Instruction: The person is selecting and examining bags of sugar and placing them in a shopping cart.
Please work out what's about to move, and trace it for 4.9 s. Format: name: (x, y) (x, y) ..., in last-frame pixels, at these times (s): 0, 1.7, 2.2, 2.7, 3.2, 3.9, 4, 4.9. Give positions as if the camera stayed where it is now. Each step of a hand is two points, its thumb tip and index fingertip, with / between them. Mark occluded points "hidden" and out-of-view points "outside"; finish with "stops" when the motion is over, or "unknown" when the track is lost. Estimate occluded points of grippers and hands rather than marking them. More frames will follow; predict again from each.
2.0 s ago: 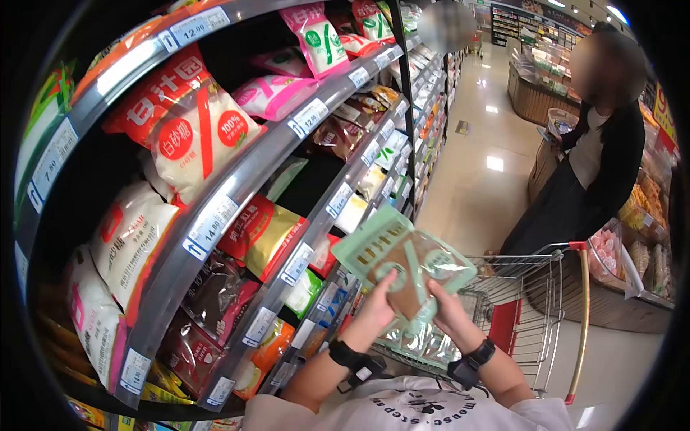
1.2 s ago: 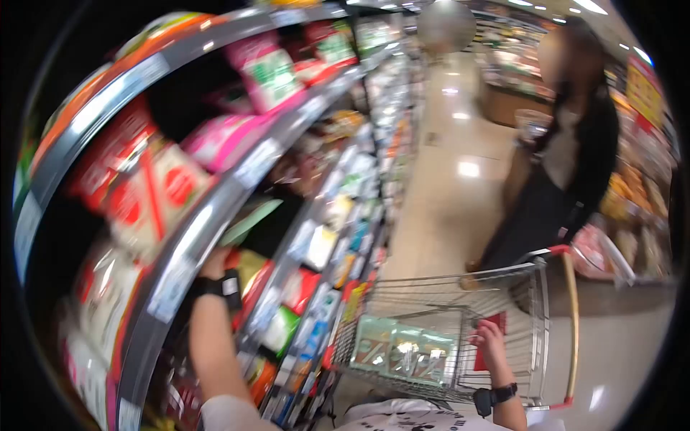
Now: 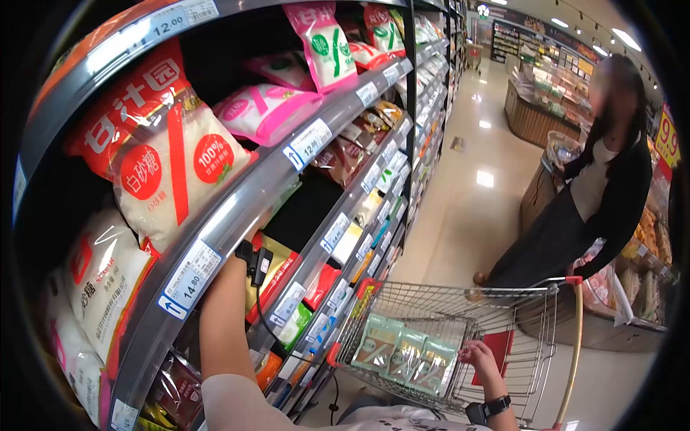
light green brown sugar pouch: (433, 366) hidden hidden hidden (407, 333) (382, 329) (383, 329) (421, 322)

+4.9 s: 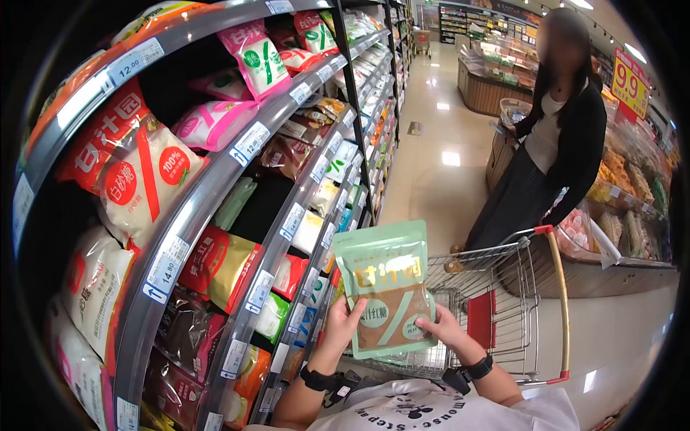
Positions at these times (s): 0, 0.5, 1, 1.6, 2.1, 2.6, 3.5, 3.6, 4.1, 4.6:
light green brown sugar pouch: (386, 289) (390, 294) (392, 294) (366, 303) (361, 299) (278, 239) (234, 206) stops
left hand: (365, 303)/(364, 293) (386, 340)/(381, 320) (379, 342)/(373, 326) (342, 300)/(343, 291) (351, 312)/(350, 301) (276, 256)/(273, 249) (214, 213)/(205, 202) (217, 212)/(208, 199) (233, 207)/(227, 188) (224, 206)/(224, 187)
right hand: (417, 321)/(415, 311) (421, 325)/(419, 314) (406, 337)/(406, 323) (406, 335)/(402, 327) (404, 327)/(400, 318) (410, 278)/(403, 280) (453, 303)/(447, 303) (452, 306)/(447, 305) stops

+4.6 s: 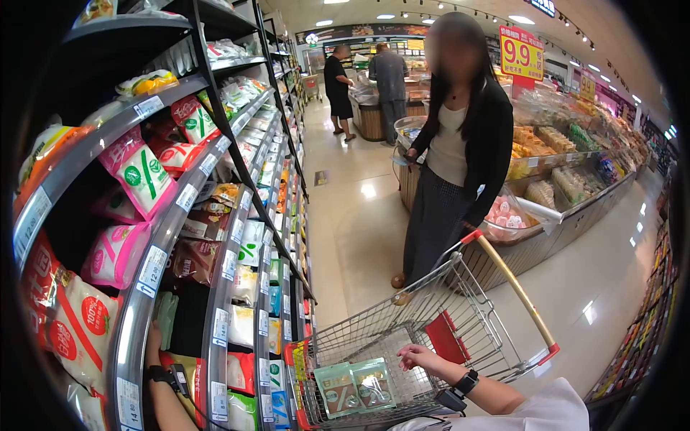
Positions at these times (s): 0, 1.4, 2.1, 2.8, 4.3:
light green brown sugar pouch: (336, 390) (336, 390) (337, 388) (335, 386) (279, 403)
left hand: (156, 326)/(150, 307) (336, 430)/(338, 429) outside outside (290, 398)/(314, 399)
right hand: (403, 354)/(399, 356) (408, 373)/(407, 376) (356, 389)/(356, 391) (347, 389)/(349, 388) outside/(332, 430)

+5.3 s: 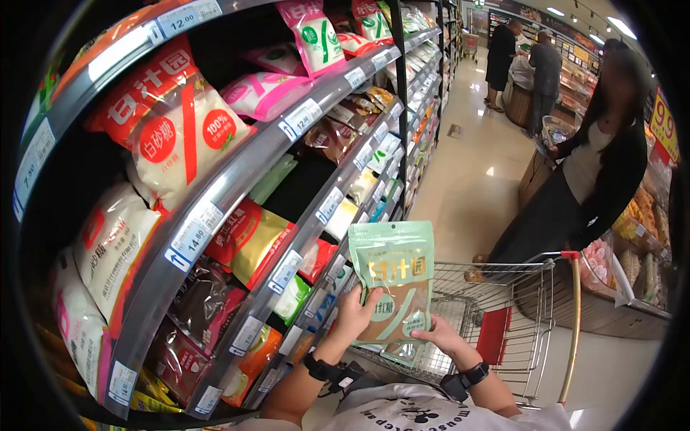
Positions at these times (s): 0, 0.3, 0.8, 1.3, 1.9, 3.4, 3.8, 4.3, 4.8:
light green brown sugar pouch: (392, 282) (404, 270) (393, 260) (402, 269) (395, 265) (282, 185) (290, 175) (297, 175) (287, 170)
left hand: (379, 288)/(375, 281) (392, 287)/(387, 281) (387, 298)/(383, 289) (398, 316)/(391, 305) (387, 309)/(381, 293) (264, 173)/(255, 168) (269, 167)/(246, 171) (311, 187)/(310, 166) (294, 184)/(290, 160)
right hand: (414, 329)/(413, 317) (420, 321)/(419, 307) (418, 311)/(414, 301) (423, 318)/(420, 308) (421, 312)/(417, 303) (393, 251)/(387, 250) (406, 268)/(400, 267) (431, 284)/(426, 283) (448, 298)/(443, 296)

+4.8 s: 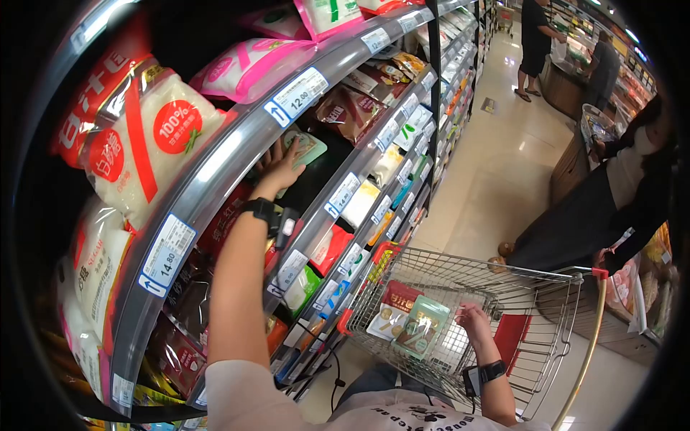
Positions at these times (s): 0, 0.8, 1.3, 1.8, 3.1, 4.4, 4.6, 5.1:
light green brown sugar pouch: (295, 149) (300, 162) (286, 161) stops
left hand: (301, 168)/(297, 139) (297, 189)/(302, 159) (391, 318)/(392, 317) (365, 349)/(368, 347) (346, 368)/(351, 368) (389, 341)/(393, 339) (396, 349)/(400, 346) (400, 339)/(405, 331)
right hand: (468, 308)/(463, 306) (476, 324)/(471, 324) (472, 347)/(466, 346) (437, 344)/(435, 344) (422, 339)/(433, 341) (442, 344)/(436, 339) (445, 351)/(440, 345) (443, 349)/(438, 345)

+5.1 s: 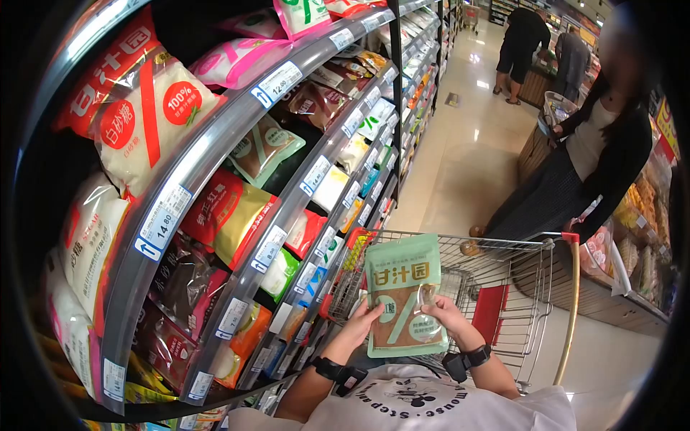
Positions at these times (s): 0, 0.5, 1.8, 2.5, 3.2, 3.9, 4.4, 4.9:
light green brown sugar pouch: (405, 295) (370, 289) (363, 258) (360, 258) (290, 174) (283, 152) (283, 157) (284, 157)
left hand: (381, 303)/(385, 298) (375, 293)/(398, 304) (347, 281)/(341, 266) (336, 261)/(343, 260) (274, 176)/(265, 162) (263, 151)/(248, 147) (248, 164)/(244, 162) (247, 163)/(244, 167)
right hand: (424, 309)/(418, 306) (393, 356)/(379, 338) (407, 299)/(408, 276) (406, 298)/(404, 280) (365, 223)/(369, 200) (488, 297)/(486, 293) (399, 250)/(394, 246) (321, 137)/(315, 129)

